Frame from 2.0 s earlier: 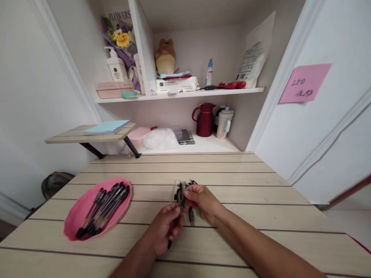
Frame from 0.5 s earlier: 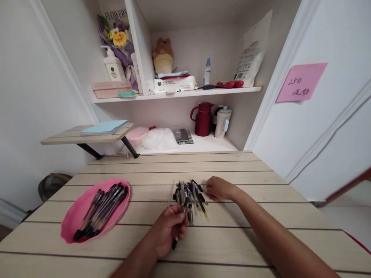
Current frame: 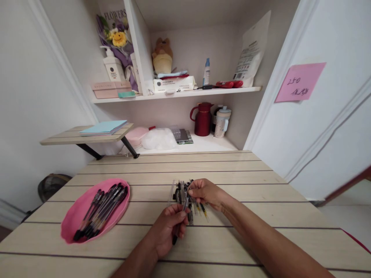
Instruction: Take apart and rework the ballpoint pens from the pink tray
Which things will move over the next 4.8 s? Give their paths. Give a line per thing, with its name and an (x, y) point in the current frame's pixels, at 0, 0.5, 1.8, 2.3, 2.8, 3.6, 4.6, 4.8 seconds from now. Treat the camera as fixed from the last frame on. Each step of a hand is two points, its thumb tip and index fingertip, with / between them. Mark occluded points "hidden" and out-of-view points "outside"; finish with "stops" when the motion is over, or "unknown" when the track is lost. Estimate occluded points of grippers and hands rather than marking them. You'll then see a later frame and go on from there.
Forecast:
clear ballpoint pen with black trim: (181, 216) (182, 216) (181, 215) (185, 218) (186, 204) (183, 197) (198, 186) (207, 198)
small black pen end plug: hidden hidden (179, 241) (186, 242) hidden hidden hidden (178, 217)
left hand: (187, 214)/(188, 213) (187, 213)/(190, 215) (184, 210)/(185, 207) (186, 209)/(188, 208) (188, 213)/(184, 218) (181, 206)/(179, 213) (183, 212)/(184, 222) (180, 222)/(180, 223)
right hand: (188, 191)/(192, 192) (203, 177)/(204, 176) (208, 197)/(214, 201) (189, 197)/(194, 202) (189, 183)/(193, 187) (191, 180)/(192, 184) (200, 172)/(204, 177) (199, 184)/(207, 187)

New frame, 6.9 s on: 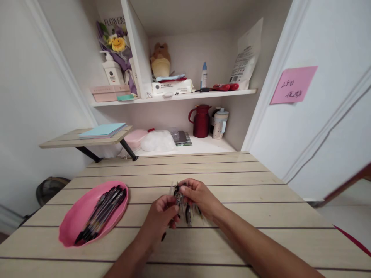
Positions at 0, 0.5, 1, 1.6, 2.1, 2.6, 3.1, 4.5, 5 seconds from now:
clear ballpoint pen with black trim: (174, 211) (171, 224) (169, 221) (169, 220) (172, 220) (177, 220) (178, 203) (183, 205) (192, 202)
clear pen cap with black clip: (180, 196) (194, 179) (195, 191) hidden hidden hidden hidden hidden hidden
left hand: (180, 208)/(178, 203) (176, 213)/(183, 210) (177, 213)/(177, 208) (175, 215)/(177, 207) (177, 215)/(180, 208) (183, 217)/(182, 213) (178, 213)/(175, 214) (181, 210)/(185, 215) (197, 211)/(197, 223)
right hand: (182, 187)/(181, 188) (196, 173)/(194, 175) (195, 190)/(197, 189) (204, 198)/(207, 196) (208, 190)/(211, 199) (182, 195)/(187, 201) (183, 188)/(185, 190) (187, 183)/(183, 188) (199, 174)/(197, 186)

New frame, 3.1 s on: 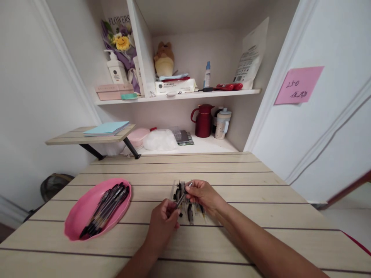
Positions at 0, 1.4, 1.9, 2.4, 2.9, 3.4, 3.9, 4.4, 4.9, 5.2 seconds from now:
clear ballpoint pen with black trim: (180, 201) (185, 202) (194, 200) (190, 199) (188, 194) (189, 196) (186, 196) (189, 197) stops
left hand: (180, 210)/(177, 211) (184, 208)/(187, 213) (199, 209)/(200, 221) (196, 210)/(193, 217) (187, 208)/(184, 214) (184, 203)/(190, 218) (187, 203)/(186, 212) (186, 203)/(193, 214) stops
right hand: (186, 187)/(187, 188) (190, 181)/(186, 186) (202, 172)/(200, 185) (195, 174)/(186, 180) (194, 176)/(192, 178) (197, 172)/(193, 174) (194, 174)/(194, 179) (196, 173)/(195, 176) stops

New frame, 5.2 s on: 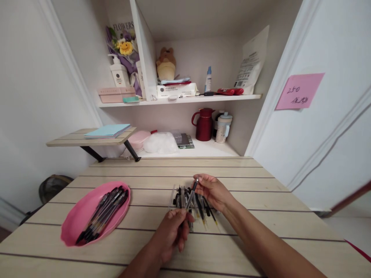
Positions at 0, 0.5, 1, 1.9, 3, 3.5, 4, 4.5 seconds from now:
thin ink refill: hidden (200, 184) (213, 216) (214, 220) stops
left hand: (185, 208)/(194, 222) (187, 210)/(192, 223) (186, 209)/(192, 221) (190, 211)/(184, 212) (187, 211)/(185, 219) (185, 210)/(182, 214) (186, 210)/(184, 214) (185, 209)/(186, 218)
right hand: (198, 178)/(196, 179) (207, 171)/(207, 172) (207, 205)/(211, 202) (197, 183)/(197, 184) (196, 179)/(196, 183) (204, 199)/(210, 198) (194, 187)/(198, 193) (194, 184)/(194, 189)

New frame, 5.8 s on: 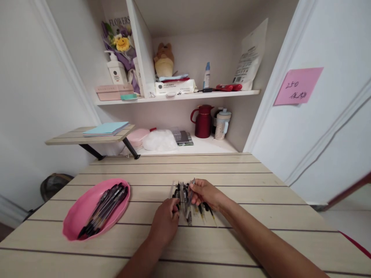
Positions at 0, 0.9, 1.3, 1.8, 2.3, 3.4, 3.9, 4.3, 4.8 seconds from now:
left hand: (177, 213)/(181, 202) (186, 220)/(185, 216) (187, 218)/(184, 210) (143, 192)/(143, 186) (109, 200)/(107, 204) (180, 206)/(182, 206) (185, 209)/(184, 210) (180, 202)/(187, 209) (180, 201)/(186, 208)
right hand: (188, 184)/(190, 190) (211, 164)/(212, 169) (195, 185)/(196, 186) (199, 183)/(199, 184) (198, 181)/(199, 183) (197, 176)/(195, 176) (188, 185)/(193, 193) (186, 186)/(184, 188) (184, 187)/(186, 192)

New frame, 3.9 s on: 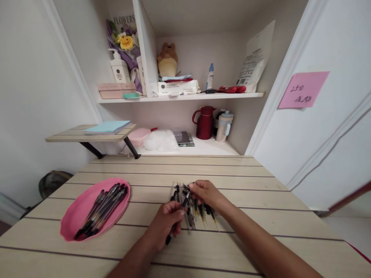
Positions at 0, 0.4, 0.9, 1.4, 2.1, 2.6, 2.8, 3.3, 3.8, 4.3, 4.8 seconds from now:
clear ballpoint pen with black trim: (179, 215) (177, 216) (178, 216) (179, 219) (177, 211) (181, 195) (183, 198) (182, 194) (177, 196) (183, 194) (181, 195)
thin ink refill: hidden hidden hidden hidden hidden hidden hidden (205, 177) (195, 195) (194, 190) (191, 190)
left hand: (186, 212)/(184, 212) (181, 204)/(188, 212) (180, 204)/(187, 211) (182, 206)/(189, 214) (182, 206)/(183, 204) (179, 207)/(175, 205) (180, 204)/(178, 211) (173, 202)/(172, 211) (173, 202)/(171, 210) (181, 205)/(183, 210) (179, 203)/(181, 206)
right hand: (189, 187)/(194, 195) (188, 188)/(185, 190) (186, 188)/(187, 194) (197, 177)/(194, 177) (185, 191)/(191, 199) (194, 178)/(191, 182) (199, 174)/(195, 180) (220, 164)/(217, 167) (195, 183)/(200, 190) (197, 174)/(197, 180) (189, 185)/(193, 192)

